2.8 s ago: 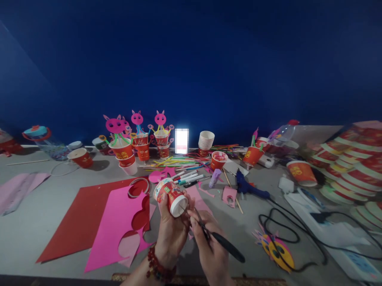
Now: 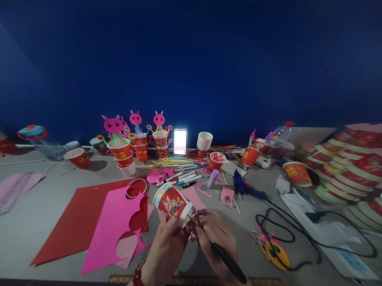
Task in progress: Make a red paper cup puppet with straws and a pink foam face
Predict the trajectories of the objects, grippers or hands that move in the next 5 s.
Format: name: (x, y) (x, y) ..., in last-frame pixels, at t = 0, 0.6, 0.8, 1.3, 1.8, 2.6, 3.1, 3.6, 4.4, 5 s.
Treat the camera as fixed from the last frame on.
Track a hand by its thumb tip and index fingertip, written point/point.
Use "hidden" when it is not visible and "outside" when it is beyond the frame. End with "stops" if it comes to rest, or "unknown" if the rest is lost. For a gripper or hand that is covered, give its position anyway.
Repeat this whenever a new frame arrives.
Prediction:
black-handled scissors: (211, 243) (209, 238) (207, 235) (206, 237) (201, 246) (200, 236) (198, 242) (202, 235) (198, 238) (198, 235)
left hand: (175, 212)/(181, 203) (176, 205)/(182, 199) (178, 207)/(186, 202) (177, 206)/(185, 202) (173, 202)/(180, 200) (170, 204)/(180, 206) (172, 199)/(179, 200) (173, 200)/(184, 204) (168, 196)/(176, 195) (168, 191)/(177, 189)
right hand: (198, 226)/(192, 232) (197, 221)/(193, 234) (197, 220)/(190, 231) (194, 222)/(190, 232) (188, 224)/(184, 234) (192, 221)/(185, 235) (186, 222)/(184, 233) (193, 219)/(187, 234) (186, 216)/(181, 220) (188, 217)/(185, 230)

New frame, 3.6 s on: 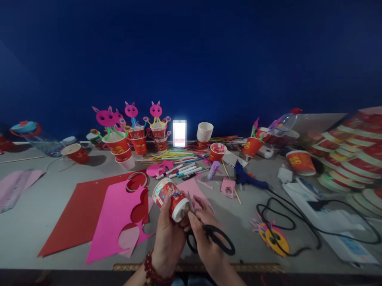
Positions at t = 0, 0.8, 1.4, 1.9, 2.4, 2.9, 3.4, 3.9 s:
red printed paper cup: (171, 199) (171, 192) (168, 195) (168, 192) (168, 188) (171, 188) (169, 185) (168, 183)
black-handled scissors: (202, 228) (199, 231) (198, 231) (201, 232) (201, 222) (201, 219) (192, 219) (189, 213)
left hand: (172, 194)/(184, 197) (167, 190)/(176, 188) (167, 185)/(176, 183) (164, 183)/(175, 181) (166, 179)/(176, 180) (169, 177)/(179, 181) (168, 175)/(177, 177) (166, 174)/(176, 177)
right hand: (193, 212)/(187, 227) (186, 209)/(181, 214) (187, 210)/(185, 224) (193, 206)/(186, 214) (192, 205)/(186, 212) (186, 203)/(189, 220) (179, 203)/(179, 214) (176, 200)/(176, 212)

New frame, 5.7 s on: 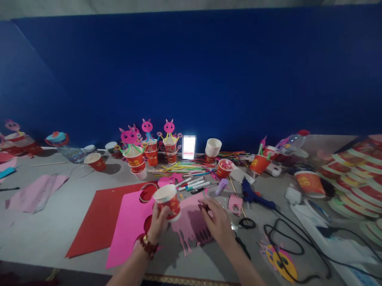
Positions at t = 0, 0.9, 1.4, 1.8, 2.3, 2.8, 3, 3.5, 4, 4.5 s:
white straw: hidden hidden hidden hidden hidden hidden hidden (193, 161) (211, 211) (202, 213)
left hand: (169, 203)/(163, 196) (170, 205)/(164, 189) (158, 187)/(159, 180) (173, 167)/(175, 168) (186, 166)/(187, 162) (185, 170)/(186, 167) unknown
right hand: (202, 206)/(198, 206) (201, 207)/(196, 205) (200, 208)/(195, 206) (200, 208)/(195, 208) (201, 209)/(196, 208) (201, 209)/(196, 209) (202, 208)/(196, 208) (202, 207)/(196, 208) (221, 212)/(207, 201) (203, 203)/(204, 211)

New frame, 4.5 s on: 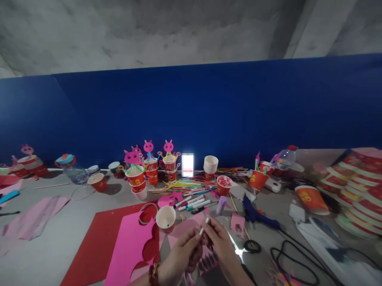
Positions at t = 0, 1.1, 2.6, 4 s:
white straw: (201, 233) (193, 236) (187, 237) (188, 243)
left hand: (201, 232)/(200, 243) (192, 236)/(197, 242) (197, 233)/(197, 238) (193, 233)/(199, 244)

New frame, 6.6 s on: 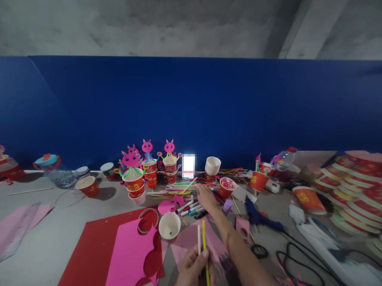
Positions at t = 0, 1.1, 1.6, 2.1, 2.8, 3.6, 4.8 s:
white straw: (199, 249) (194, 242) (193, 238) (195, 242) stops
yellow straw: (205, 251) (200, 246) (199, 245) (201, 248) stops
left hand: (207, 248)/(211, 260) (202, 240)/(206, 252) (199, 236)/(205, 248) (200, 237)/(206, 249) (200, 237)/(206, 250) (200, 238)/(207, 252) (201, 238)/(210, 254)
right hand: (196, 192)/(191, 187) (192, 193)/(187, 191) (187, 184)/(187, 179) (193, 192)/(193, 188) (187, 186)/(186, 183) (182, 192)/(181, 188) (190, 182)/(191, 177)

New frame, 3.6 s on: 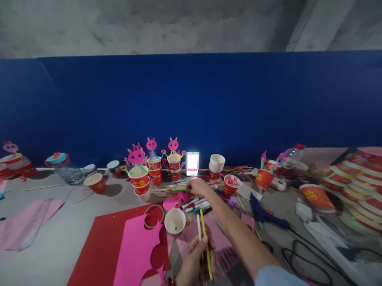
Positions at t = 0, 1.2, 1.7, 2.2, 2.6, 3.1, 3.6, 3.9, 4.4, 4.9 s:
white straw: (201, 239) (201, 239) (202, 240) (202, 241) (202, 242) (202, 243) (203, 247) (206, 251) (204, 250) (153, 240)
yellow straw: (206, 243) (207, 243) (208, 245) (208, 245) (209, 246) (208, 246) (209, 248) (213, 252) (209, 254) (155, 231)
left hand: (206, 234)/(212, 247) (206, 234)/(215, 249) (207, 234)/(216, 250) (207, 235)/(214, 250) (208, 236)/(216, 250) (208, 236)/(216, 249) (209, 238)/(216, 251) (212, 241)/(219, 255) (209, 243)/(217, 259) (157, 220)/(165, 229)
right hand: (186, 189)/(185, 185) (194, 180)/(195, 175) unknown

